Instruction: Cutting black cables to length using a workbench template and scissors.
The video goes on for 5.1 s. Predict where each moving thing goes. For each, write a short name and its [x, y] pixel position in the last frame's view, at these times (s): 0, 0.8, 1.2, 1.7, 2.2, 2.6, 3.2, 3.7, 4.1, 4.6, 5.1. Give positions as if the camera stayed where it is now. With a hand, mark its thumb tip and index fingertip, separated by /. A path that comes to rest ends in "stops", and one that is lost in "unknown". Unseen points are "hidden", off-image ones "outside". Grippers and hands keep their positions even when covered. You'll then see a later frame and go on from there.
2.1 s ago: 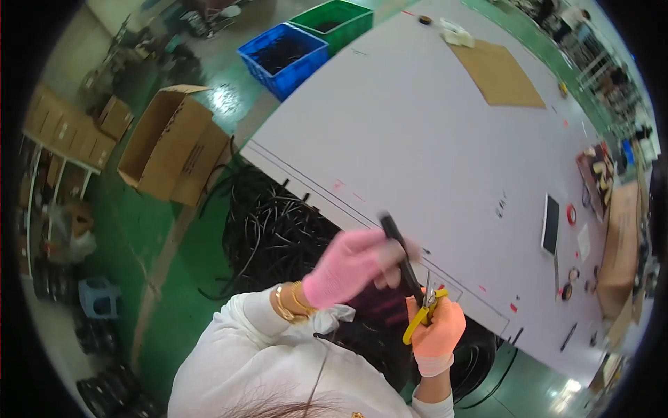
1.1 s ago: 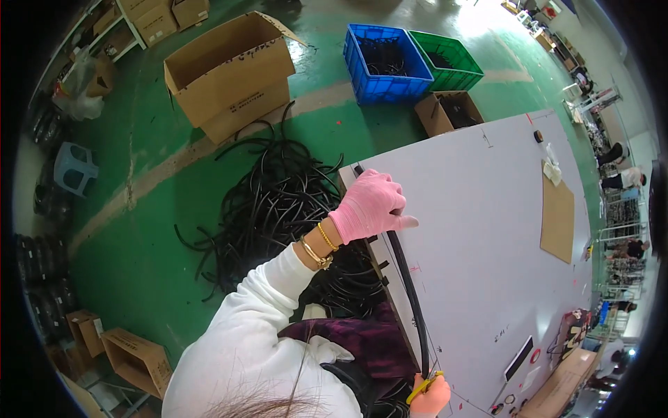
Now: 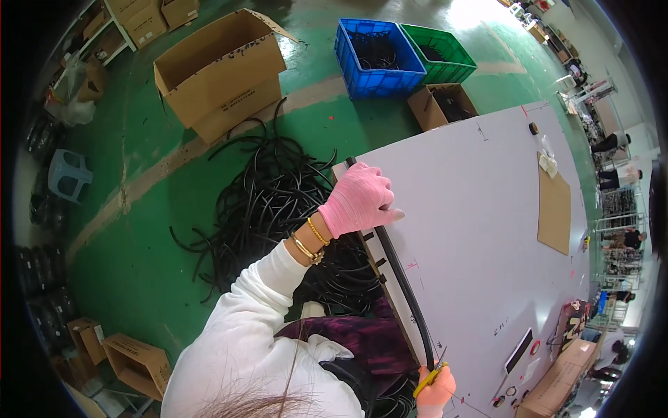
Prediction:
yellow-handled scissors: [432, 374] [426, 381] [449, 384] [444, 370] [442, 369] [443, 366] [443, 359] [443, 360] [408, 417] [378, 405] [378, 405]
long black cable: [403, 280] [394, 299] [414, 323] [409, 317] [408, 318] [409, 318] [413, 319] [416, 319] [414, 334] [418, 376] [414, 375]
left hand: [396, 216]/[374, 209] [377, 202]/[361, 194] [377, 191]/[363, 184] [370, 183]/[354, 175] [369, 181]/[352, 175] [370, 179]/[354, 174] [425, 371]/[439, 363] [428, 365]/[435, 356] [429, 369]/[433, 362] [424, 400]/[421, 395] [423, 402]/[420, 396]
right hand: [422, 369]/[435, 368] [412, 382]/[420, 376] [437, 390]/[438, 390] [435, 376]/[444, 382] [434, 377]/[443, 382] [437, 374]/[444, 380] [441, 370]/[442, 374] [440, 370]/[442, 373] [409, 415]/[395, 409] [380, 402]/[366, 394] [374, 401]/[370, 397]

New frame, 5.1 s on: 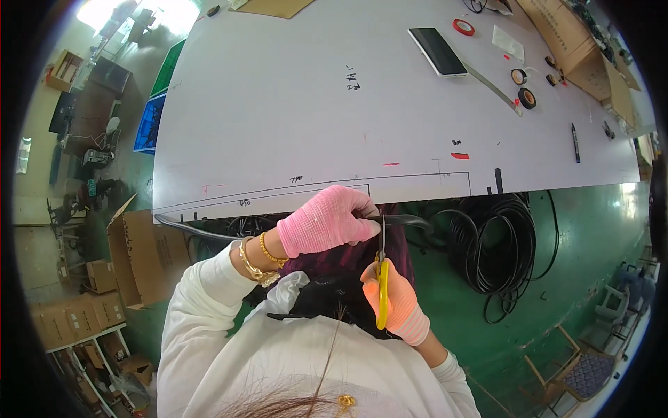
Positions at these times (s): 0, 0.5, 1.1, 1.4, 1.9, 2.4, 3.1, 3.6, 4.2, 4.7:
yellow-handled scissors: [382, 274] [382, 281] [443, 270] [380, 256] [340, 217] [341, 207] [329, 204] [300, 189] [298, 187] [294, 190]
long black cable: [292, 232] [403, 225] [387, 233] [368, 249] [266, 212] [222, 191] [236, 196] [224, 194] stops
left hand: [371, 230]/[367, 229] [369, 237]/[397, 221] [366, 241]/[395, 234] [249, 240]/[260, 216] [298, 211]/[308, 203] [162, 197]/[171, 187] [199, 183]/[194, 195] stops
right hand: [361, 278]/[366, 277] [359, 288]/[368, 289] [404, 267]/[422, 259] [357, 264]/[378, 256] [300, 233]/[309, 206] [339, 215]/[344, 204] [339, 203]/[330, 198] [308, 195]/[302, 189] [308, 192]/[298, 186] [304, 192]/[294, 187]

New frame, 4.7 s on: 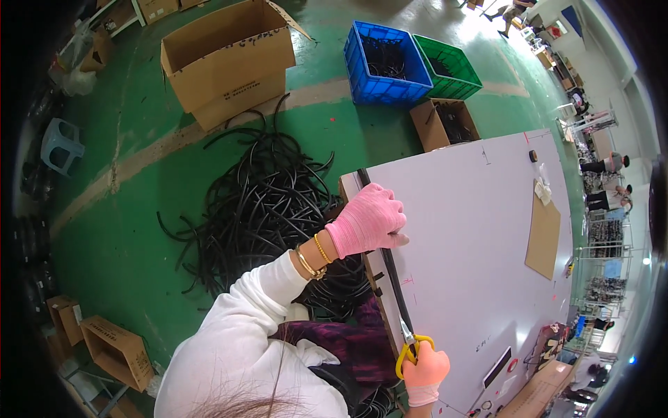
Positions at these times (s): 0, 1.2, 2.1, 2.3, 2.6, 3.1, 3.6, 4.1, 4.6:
yellow-handled scissors: [410, 346] [411, 340] [422, 361] [421, 360] [422, 359] [411, 344] [394, 368] [427, 398] [431, 390]
long black cable: [392, 272] [391, 268] [408, 294] [408, 296] [407, 293] [392, 272] [386, 297] [406, 335] [408, 329]
left hand: [404, 239]/[385, 228] [405, 232]/[412, 202] [416, 243]/[420, 215] [417, 249]/[421, 214] [418, 246]/[420, 213] [406, 236]/[412, 207] [382, 206]/[400, 180] [380, 191]/[400, 172] [379, 190]/[399, 171]
right hand: [411, 355]/[416, 351] [406, 350]/[416, 349] [422, 357]/[424, 357] [421, 358]/[422, 358] [414, 356]/[425, 359] [407, 352]/[417, 350] [391, 373]/[403, 368] [418, 401]/[419, 403] [419, 396]/[417, 390]

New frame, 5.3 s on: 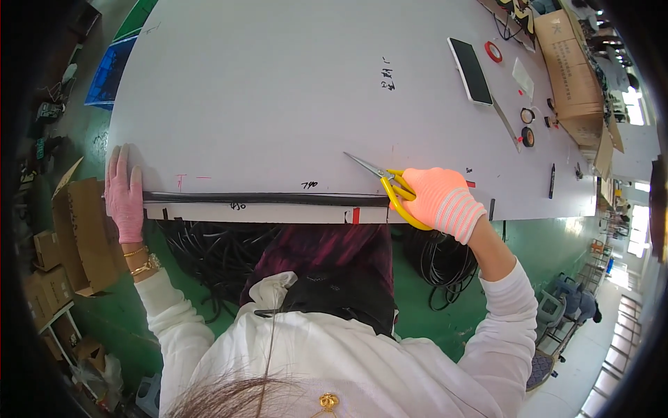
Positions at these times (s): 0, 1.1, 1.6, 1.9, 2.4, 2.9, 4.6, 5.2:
yellow-handled scissors: [390, 184] [376, 176] [412, 271] [383, 283] [379, 283] [384, 289] [352, 238] [605, 325]
long black cable: [266, 199] [264, 191] [275, 195] [286, 231] [283, 238] [423, 241] [187, 169] [503, 257]
left hand: [134, 169]/[124, 145] [368, 201]/[367, 184] [373, 204]/[368, 193] [390, 236]/[386, 228] [392, 245]/[387, 237] [391, 250]/[406, 232] [208, 184]/[235, 225] unknown
right hand: [393, 199]/[415, 191] [382, 187]/[400, 185] [395, 277]/[399, 275] [357, 298]/[365, 281] [378, 269]/[366, 278] [364, 292]/[366, 292] [336, 257]/[354, 240] [606, 324]/[606, 324]

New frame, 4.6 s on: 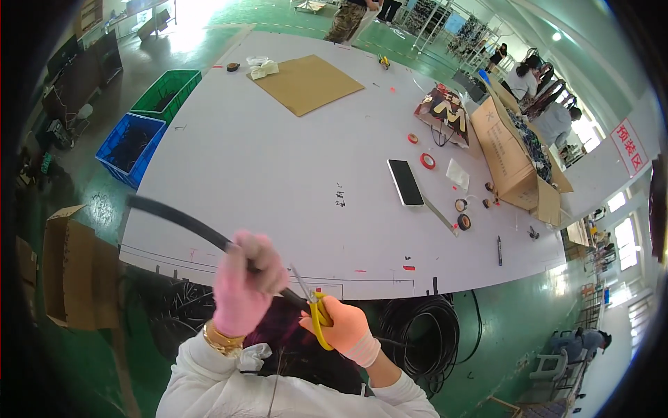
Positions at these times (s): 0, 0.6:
yellow-handled scissors: [315, 307] [597, 332]
long black cable: [214, 237] [401, 280]
left hand: [237, 238]/[246, 263] [113, 124]/[118, 147]
right hand: [304, 321]/[317, 309] [598, 329]/[598, 330]

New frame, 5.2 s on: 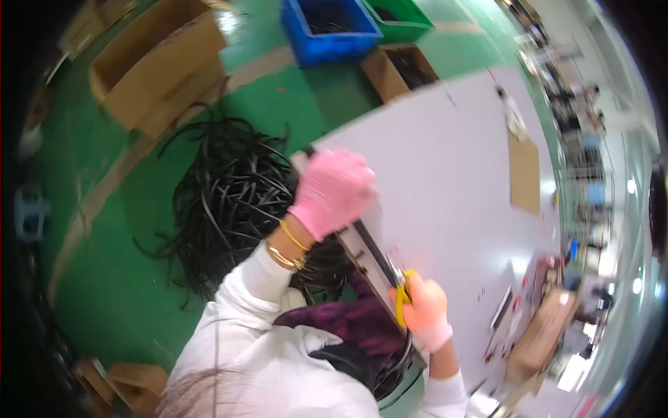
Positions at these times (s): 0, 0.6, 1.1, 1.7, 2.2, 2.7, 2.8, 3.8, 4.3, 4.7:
yellow-handled scissors: [401, 291] [442, 354] [435, 341] [430, 336] [427, 331] [430, 328] [431, 328] [375, 374] [383, 378] [376, 377]
long black cable: [368, 240] [392, 300] [393, 297] [390, 296] [387, 287] [403, 297] [406, 295] [421, 336] [417, 337] [414, 337]
left hand: [371, 190]/[357, 187] [345, 167]/[328, 166] [335, 152]/[316, 152] [333, 149]/[314, 149] [411, 321]/[428, 314] [419, 341]/[427, 331] [417, 337]/[425, 328] [427, 364]/[426, 358] [424, 367]/[424, 361] [423, 368]/[422, 361]
right hand: [390, 294]/[404, 281] [429, 365]/[427, 361] [429, 349]/[434, 348] [430, 346]/[433, 344] [427, 344]/[429, 343] [428, 340]/[428, 338] [428, 339]/[428, 338] [378, 369]/[365, 369] [373, 378]/[374, 370] [378, 371]/[365, 369]

